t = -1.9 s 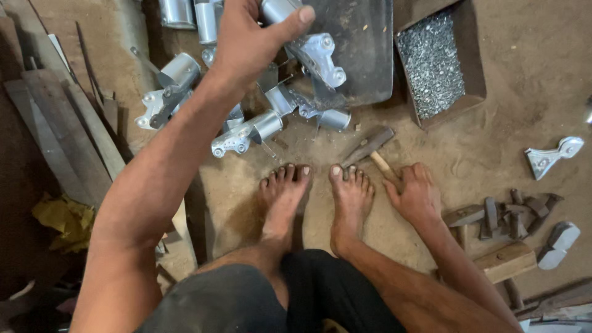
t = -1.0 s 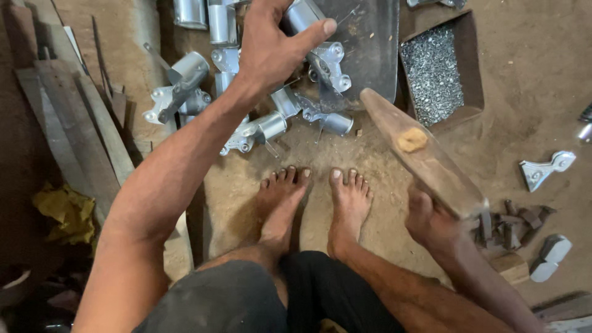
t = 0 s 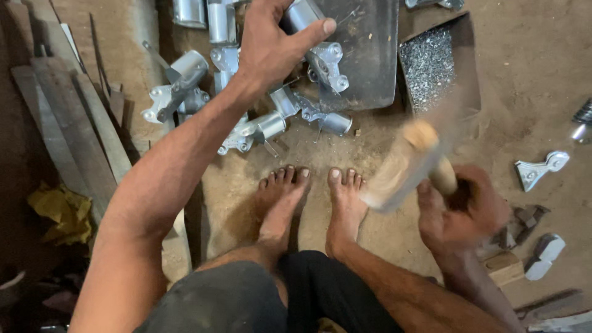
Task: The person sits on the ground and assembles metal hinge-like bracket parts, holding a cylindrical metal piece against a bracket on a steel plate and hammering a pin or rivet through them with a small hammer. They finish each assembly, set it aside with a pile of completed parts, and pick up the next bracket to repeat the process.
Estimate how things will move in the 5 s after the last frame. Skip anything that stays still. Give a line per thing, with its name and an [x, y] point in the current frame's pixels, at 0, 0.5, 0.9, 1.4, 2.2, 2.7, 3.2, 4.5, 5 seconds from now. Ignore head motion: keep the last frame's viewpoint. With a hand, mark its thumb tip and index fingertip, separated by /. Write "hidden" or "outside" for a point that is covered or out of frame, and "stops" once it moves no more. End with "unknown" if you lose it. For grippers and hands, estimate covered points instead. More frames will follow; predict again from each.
small wooden-handled hammer: [426, 153] [391, 127] [383, 175] [383, 175] [420, 157] [412, 133] [497, 172] [373, 173] [373, 173]
silver cylinder bracket assembly: [315, 41] [315, 40] [320, 56] [307, 53] [337, 63] [337, 62] [338, 53] hidden hidden
silver cylinder bracket assembly: hidden hidden hidden hidden hidden hidden hidden outside [331, 27]
left hand: [331, 26]/[315, 20] [331, 24]/[313, 23] [333, 42]/[313, 45] [322, 36]/[315, 28] [353, 49]/[333, 45] [354, 46]/[333, 43] [353, 35]/[338, 26] outside [315, 50]/[314, 38]
right hand: [426, 174]/[441, 169] [392, 165]/[401, 172] [434, 165]/[434, 156] [346, 82]/[349, 68] [419, 202]/[425, 193] [405, 164]/[411, 164] [423, 189]/[425, 179] [399, 163]/[400, 167] [375, 110]/[376, 100]

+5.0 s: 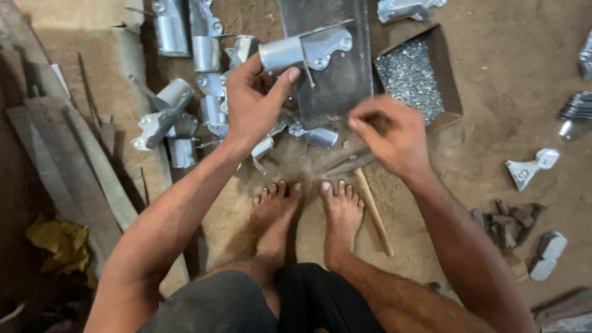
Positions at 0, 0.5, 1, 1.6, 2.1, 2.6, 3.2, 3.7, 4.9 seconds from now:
small wooden-handled hammer: [364, 185] [364, 185] [379, 181] [416, 158] [423, 173] [380, 167] [371, 189] [371, 189] [405, 128]
silver cylinder bracket assembly: [305, 51] [317, 58] [324, 82] [327, 84] [320, 74] [316, 75] [303, 72] [304, 77] [305, 82]
left hand: [292, 73]/[290, 61] [295, 72]/[300, 71] [306, 98]/[309, 89] [307, 101]/[310, 90] [301, 88]/[302, 80] [297, 89]/[300, 80] [290, 84]/[290, 77] [289, 89]/[290, 83] [289, 94]/[288, 84]
right hand: [354, 124]/[355, 116] [368, 174]/[377, 164] [398, 226]/[405, 213] [403, 188]/[404, 184] [395, 195]/[399, 198] [386, 191]/[394, 192] [387, 138]/[390, 137] [373, 197]/[385, 187] [405, 177]/[416, 171]

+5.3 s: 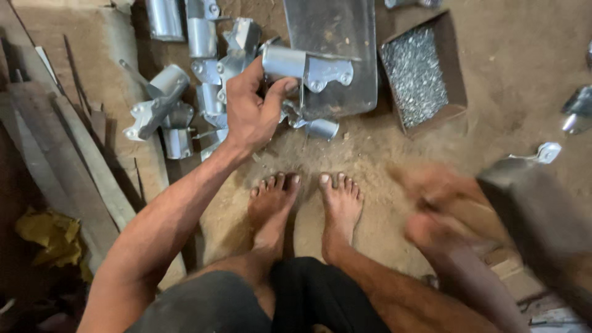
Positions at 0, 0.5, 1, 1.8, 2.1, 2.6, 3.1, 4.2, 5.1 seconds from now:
small wooden-handled hammer: [523, 222] [373, 175] [373, 175] [392, 170] [394, 132] [396, 131] [423, 153] [377, 175] [371, 102]
silver cylinder bracket assembly: [307, 68] [318, 34] [291, 37] [305, 56] [306, 54] [307, 52] [305, 52] [300, 71] [314, 70]
left hand: [287, 80]/[289, 69] [323, 7]/outside [296, 9]/[285, 5] [312, 47]/[301, 31] [313, 44]/[297, 30] [313, 47]/[301, 34] [313, 46]/[301, 34] [306, 50]/[293, 58] [326, 50]/[303, 57]
right hand: [403, 167]/[412, 159] [417, 168]/[415, 163] [336, 102]/[347, 91] [402, 210]/[418, 190] [395, 175]/[399, 169] [402, 180]/[409, 167] [372, 168]/[387, 162] [373, 130]/[377, 118] [394, 166]/[405, 167]

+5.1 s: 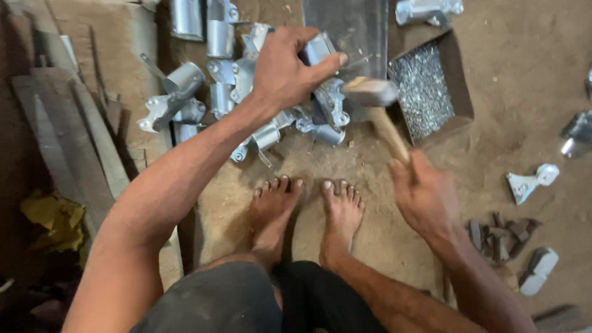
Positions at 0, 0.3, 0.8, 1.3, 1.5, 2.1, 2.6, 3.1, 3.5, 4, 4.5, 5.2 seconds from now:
small wooden-handled hammer: [379, 111] [378, 113] [537, 248] [392, 174] [376, 187] [376, 187] [373, 176] [409, 161] [398, 130] [383, 118] [401, 139] [392, 159]
silver cylinder bracket assembly: [327, 76] [326, 78] [325, 61] [351, 34] outside hidden hidden hidden hidden hidden hidden hidden
silver cylinder bracket assembly: [187, 19] [187, 19] [187, 19] [187, 19] [187, 19] outside [329, 31] [339, 38] [335, 67] [342, 76] [339, 77] [337, 70]
left hand: [340, 58]/[317, 63] [341, 58]/[313, 66] [337, 41]/[312, 49] [369, 8]/outside outside [254, 32]/[260, 19] [314, 58]/[292, 42] [317, 47]/[318, 40] [319, 75]/[324, 74] [323, 93]/[325, 85] [322, 92]/[322, 83] [318, 83]/[321, 76]
right hand: [398, 175]/[408, 176] [403, 180]/[405, 187] [416, 177]/[422, 160] [403, 194]/[408, 192] [413, 184]/[413, 177] [354, 111]/[363, 103] [373, 201]/[388, 191] [406, 206]/[410, 198] [402, 181]/[405, 179] [397, 172]/[403, 179] [402, 179]/[411, 172] [385, 183]/[394, 181]

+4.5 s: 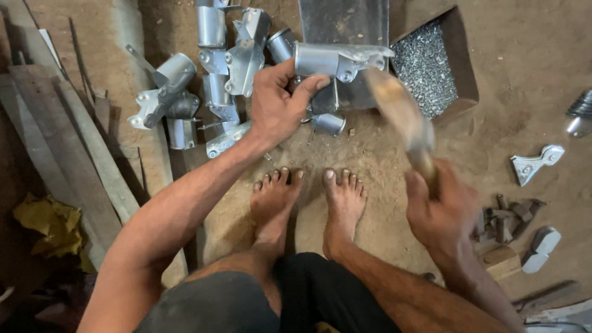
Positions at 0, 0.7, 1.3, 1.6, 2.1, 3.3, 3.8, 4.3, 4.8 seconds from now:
small wooden-handled hammer: [407, 125] [397, 146] [377, 147] [377, 147] [377, 147] [403, 111] [430, 131] [436, 129] [399, 105]
silver cylinder bracket assembly: [339, 61] [337, 53] [318, 58] [319, 51] [313, 47] [319, 63] stops
handful of small metal rivets: hidden hidden [421, 110] [462, 95] hidden hidden hidden hidden hidden
left hand: [322, 79]/[321, 69] [318, 69]/[321, 61] [301, 70]/[304, 63] [300, 61]/[304, 60] [294, 54]/[296, 57] [303, 75]/[301, 69] stops
right hand: [408, 167]/[417, 159] [389, 171]/[398, 168] [419, 114]/[424, 100] [473, 92]/[468, 92] [386, 84]/[384, 75] [419, 175]/[424, 181] [426, 179]/[432, 186] [425, 170]/[431, 178] [413, 172]/[420, 181]

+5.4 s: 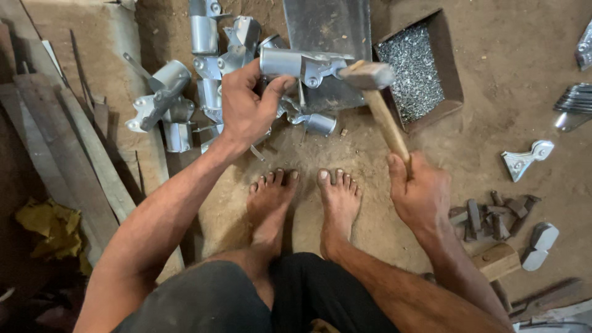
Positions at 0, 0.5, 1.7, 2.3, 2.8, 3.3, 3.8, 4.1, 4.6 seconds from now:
small wooden-handled hammer: [375, 97] [548, 224] [361, 165] [386, 161] [394, 128] [441, 164] [379, 140] [370, 164] [370, 164]
silver cylinder bracket assembly: [303, 66] [304, 64] [301, 30] [304, 48] [305, 47] [305, 48] [306, 47] [306, 50] [299, 64]
left hand: [287, 78]/[285, 70] [288, 76]/[285, 68] [309, 0]/outside [311, 33]/[295, 33] [315, 34]/[292, 31] [315, 31]/[295, 25] [314, 35]/[298, 27] [316, 35]/[305, 33] [311, 52]/[295, 53]
right hand: [401, 167]/[406, 177] [406, 212]/[416, 203] [353, 109]/[362, 88] [400, 204]/[410, 196] [401, 172]/[405, 162] [397, 182]/[403, 179] [384, 173]/[396, 177] [410, 165]/[408, 159] [354, 102]/[357, 93]

